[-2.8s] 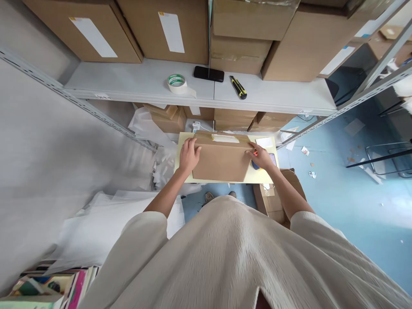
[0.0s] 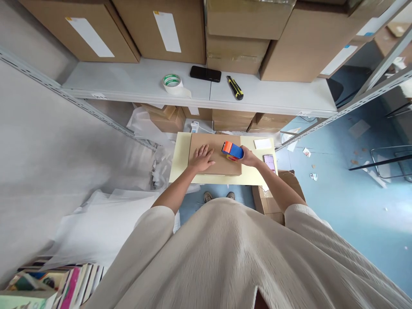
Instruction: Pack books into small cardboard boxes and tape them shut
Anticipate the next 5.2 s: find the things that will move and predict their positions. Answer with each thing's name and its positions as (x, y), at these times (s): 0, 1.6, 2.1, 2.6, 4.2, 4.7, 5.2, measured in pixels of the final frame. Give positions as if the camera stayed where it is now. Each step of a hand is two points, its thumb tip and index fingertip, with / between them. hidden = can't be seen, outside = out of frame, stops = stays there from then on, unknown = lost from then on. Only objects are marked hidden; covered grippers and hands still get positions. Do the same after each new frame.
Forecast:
small taped cardboard box: (215, 154) hidden (216, 153) (219, 152) (222, 151) (222, 148) (219, 148)
orange and blue tape dispenser: (232, 151) (257, 159) (260, 169) (257, 182) hidden (248, 173) (247, 171)
right hand: (232, 160)/(238, 152) (255, 168)/(261, 165) (259, 180)/(264, 178) (257, 192)/(258, 188) unknown

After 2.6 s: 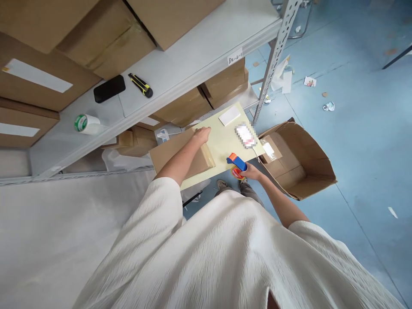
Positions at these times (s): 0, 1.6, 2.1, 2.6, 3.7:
orange and blue tape dispenser: (237, 164) hidden (224, 160) (222, 159) (221, 152)
left hand: (210, 139)/(211, 135) (211, 174)/(214, 156) (214, 151)/(213, 138) (209, 133)/(203, 123) (209, 171)/(209, 151)

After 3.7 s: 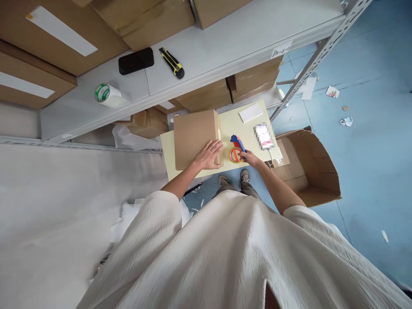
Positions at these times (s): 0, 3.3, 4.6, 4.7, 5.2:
small taped cardboard box: (197, 140) (194, 142) (188, 145) stops
orange and blue tape dispenser: (237, 149) (235, 157) (232, 159) (231, 159) (229, 157)
left hand: (222, 166)/(225, 146) (214, 170)/(217, 150) (219, 135)/(205, 124) (219, 137)/(207, 126) (219, 139)/(208, 128)

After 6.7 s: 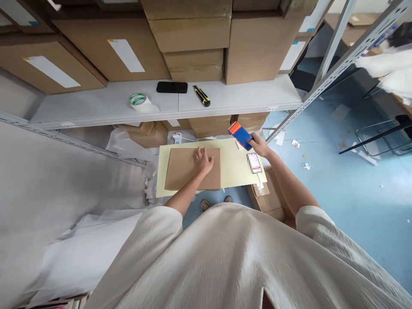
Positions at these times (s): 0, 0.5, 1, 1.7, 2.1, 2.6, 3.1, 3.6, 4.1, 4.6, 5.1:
small taped cardboard box: (192, 169) (194, 169) (194, 170) (196, 170) (197, 169) (199, 168) (197, 155) (198, 155) (195, 154) stops
orange and blue tape dispenser: (241, 136) (235, 105) (230, 95) stops
left hand: (211, 158)/(205, 148) (193, 166)/(191, 159) (193, 167)/(191, 159) (192, 167)/(191, 159) (181, 157)/(177, 149) (179, 156)/(172, 146) (174, 166)/(171, 160) (191, 162)/(190, 149) (199, 149)/(199, 144) (241, 149)/(245, 146) (239, 155)/(240, 152)
right hand: (246, 139)/(248, 140) (239, 112)/(238, 102) (233, 100)/(232, 90) (224, 127)/(222, 121) (212, 154)/(218, 148) (214, 150)/(223, 142) (220, 151)/(228, 145) (211, 157)/(212, 146) (236, 149)/(235, 146) (251, 148)/(248, 146) (244, 148)/(240, 143)

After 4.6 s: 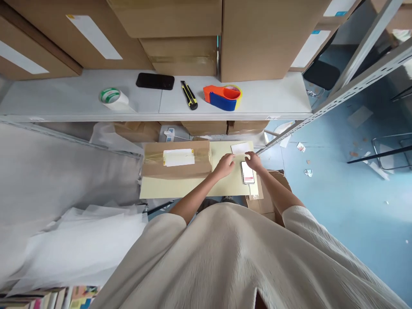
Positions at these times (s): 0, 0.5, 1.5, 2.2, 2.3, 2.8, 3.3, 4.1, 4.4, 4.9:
white adhesive label: (241, 149) (239, 148) (257, 142) (258, 147) (258, 147) (263, 149) (261, 146) (208, 148) (184, 157) (154, 163)
left hand: (232, 162)/(237, 158) (231, 164)/(233, 161) (243, 158)/(244, 154) (247, 155)/(247, 144) (247, 155)/(247, 144) (246, 156)/(246, 144) (249, 141)/(249, 143) (195, 152)/(191, 149) (172, 159)/(168, 154) (154, 164)/(152, 160)
right hand: (246, 157)/(244, 153) (239, 155)/(236, 149) (260, 144)/(261, 145) (263, 147)/(263, 150) (262, 147)/(264, 151) (266, 150)/(269, 153) (268, 145)/(271, 151) (214, 144)/(222, 148) (191, 149)/(196, 146) (150, 167)/(155, 165)

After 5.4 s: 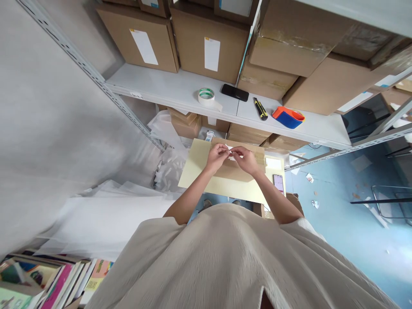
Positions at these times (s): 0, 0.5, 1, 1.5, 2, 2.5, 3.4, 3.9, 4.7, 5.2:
white adhesive label: (230, 152) (229, 151) (229, 151) (229, 151) (229, 152) (230, 152) (215, 150) (200, 145) (191, 146) (192, 144)
white label backing paper: hidden hidden hidden hidden hidden hidden hidden (187, 153) (151, 157) hidden
left hand: (233, 150)/(226, 149) (230, 150)/(223, 149) (230, 152)/(222, 150) (230, 153)/(221, 151) (230, 153)/(221, 152) (231, 153)/(220, 152) (211, 144)/(211, 149) (181, 149)/(177, 154) (157, 160)/(148, 159) (180, 144)/(181, 148)
right hand: (231, 152)/(229, 153) (229, 153)/(226, 154) (229, 154)/(226, 155) (230, 154)/(227, 155) (230, 155)/(226, 155) (231, 154)/(228, 154) (219, 146)/(221, 150) (209, 137)/(212, 142) (195, 141)/(198, 144) (203, 142)/(205, 143)

